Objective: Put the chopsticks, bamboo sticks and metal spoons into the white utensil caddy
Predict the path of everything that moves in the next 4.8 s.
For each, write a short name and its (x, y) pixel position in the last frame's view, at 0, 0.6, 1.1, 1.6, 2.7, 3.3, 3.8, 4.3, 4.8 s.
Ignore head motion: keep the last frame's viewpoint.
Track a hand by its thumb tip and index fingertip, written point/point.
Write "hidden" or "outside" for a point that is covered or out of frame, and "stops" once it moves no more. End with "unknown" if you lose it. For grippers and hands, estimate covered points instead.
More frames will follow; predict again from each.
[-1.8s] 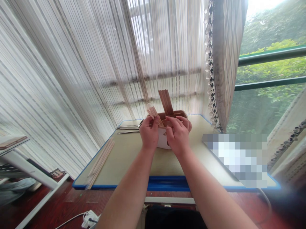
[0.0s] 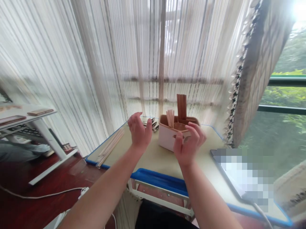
pale bamboo stick: (112, 147) (112, 147) (114, 139) (137, 120) (154, 132) (153, 135) (151, 130) (154, 131) (155, 121)
left hand: (149, 121)/(142, 114) (111, 148)/(113, 146) (112, 145)/(115, 144) (132, 134)/(133, 134) (145, 147)/(144, 143) (150, 152)/(150, 149) (153, 152)/(154, 150) (152, 151)/(153, 150) (153, 128)/(155, 128)
right hand: (179, 135)/(184, 128) (137, 158)/(136, 148) (137, 158)/(141, 138) (140, 155)/(142, 142) (150, 139)/(148, 142) (153, 138)/(150, 137) (153, 137)/(150, 136) (155, 137)/(152, 136) (157, 126)/(152, 124)

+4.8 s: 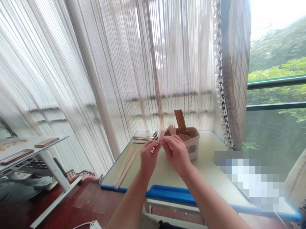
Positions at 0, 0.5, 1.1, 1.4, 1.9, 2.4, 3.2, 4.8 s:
pale bamboo stick: (161, 137) (162, 112) (166, 119) (161, 122) (163, 123) (163, 124) (164, 128) (164, 128)
left hand: (160, 143)/(161, 142) (165, 125)/(166, 124) (166, 130)/(165, 127) (165, 129)/(165, 129) (166, 129)/(165, 128) (165, 129)/(163, 128) (161, 127)/(160, 127) (131, 160)/(131, 160)
right hand: (164, 142)/(160, 141) (163, 106)/(162, 108) (167, 113)/(167, 115) (162, 118)/(161, 119) (161, 114)/(160, 115) (162, 113)/(163, 117) (164, 107)/(163, 113) (145, 160)/(144, 155)

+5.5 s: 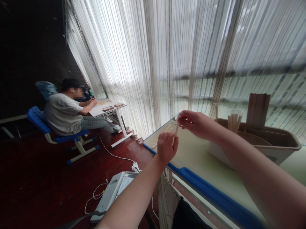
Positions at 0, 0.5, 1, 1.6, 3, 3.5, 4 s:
pale bamboo stick: (176, 132) (267, 98) (267, 99) (243, 118) (234, 119) hidden hidden
left hand: (176, 139)/(176, 136) (229, 113)/(228, 112) (221, 119)/(218, 115) (219, 119)/(215, 111) (221, 123)/(223, 125) (188, 125)/(188, 124) (170, 139)/(171, 138)
right hand: (179, 121)/(178, 123) (273, 76)/(262, 77) (286, 71)/(269, 69) (230, 103)/(225, 104) (227, 107)/(221, 105) (216, 104)/(211, 100) (188, 123)/(183, 121)

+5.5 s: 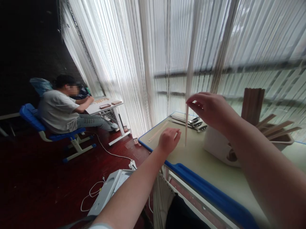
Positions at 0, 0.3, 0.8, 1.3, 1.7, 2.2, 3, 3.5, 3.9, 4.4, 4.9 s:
pale bamboo stick: (186, 125) (189, 117) (241, 79) (273, 72) (221, 113) (219, 116) (217, 117) hidden hidden hidden hidden
pale bamboo stick: (158, 132) (158, 132) (158, 132) (158, 132) (158, 132) (158, 132) (158, 132) (158, 132) (158, 132) (158, 131) (172, 121)
left hand: (180, 133)/(181, 131) (186, 132)/(186, 128) (223, 107)/(226, 104) (202, 104)/(205, 106) (207, 112)/(211, 112) (212, 113)/(213, 111) (212, 114)/(214, 115) unknown
right hand: (191, 104)/(187, 104) (200, 98)/(195, 99) (265, 61)/(270, 42) (302, 51)/outside (227, 95)/(223, 93) (223, 104)/(219, 105) (227, 103)/(220, 103) (213, 99)/(203, 97) (200, 102)/(192, 94) (174, 111)/(173, 109) (187, 109)/(185, 107)

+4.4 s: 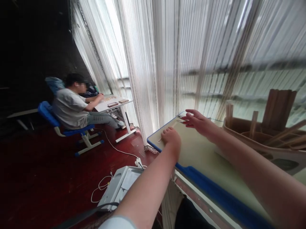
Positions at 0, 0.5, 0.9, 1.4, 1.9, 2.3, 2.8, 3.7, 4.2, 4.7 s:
pale bamboo stick: (167, 131) (183, 121) (191, 118) (226, 109) (254, 98) (237, 108) hidden hidden (234, 115) (234, 115)
left hand: (171, 131)/(170, 129) (178, 128)/(180, 125) (186, 127)/(188, 125) (215, 128)/(217, 124) (220, 109)/(218, 106) (232, 120)/(228, 114) (237, 121)/(232, 120) (234, 121)/(229, 122) (229, 116)/(221, 109) (275, 144)/(270, 123)
right hand: (187, 112)/(184, 110) (202, 111)/(198, 108) (196, 115)/(195, 114) (235, 92)/(229, 93) (264, 81)/(254, 87) (240, 106)/(236, 97) (246, 103)/(237, 96) (231, 108)/(227, 105) outside outside

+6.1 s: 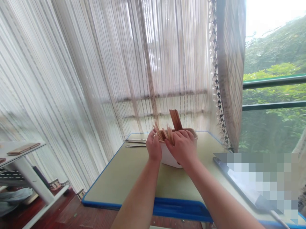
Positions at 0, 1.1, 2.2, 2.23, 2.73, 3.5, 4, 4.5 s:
small bunch of bamboo sticks: (158, 132) (158, 134) (157, 135) (156, 135) (157, 133) (151, 134) (156, 134) (155, 136)
left hand: (158, 137)/(158, 128) (160, 140)/(161, 130) (157, 133)/(150, 125) (157, 134)/(150, 125) (158, 131)/(159, 130) (149, 127)/(153, 131) (158, 128)/(157, 128) (153, 128)/(147, 126)
right hand: (168, 140)/(171, 141) (169, 143)/(172, 141) (171, 145)/(175, 135) (171, 145)/(176, 134) (184, 138)/(192, 131) (181, 140)/(191, 131) unknown

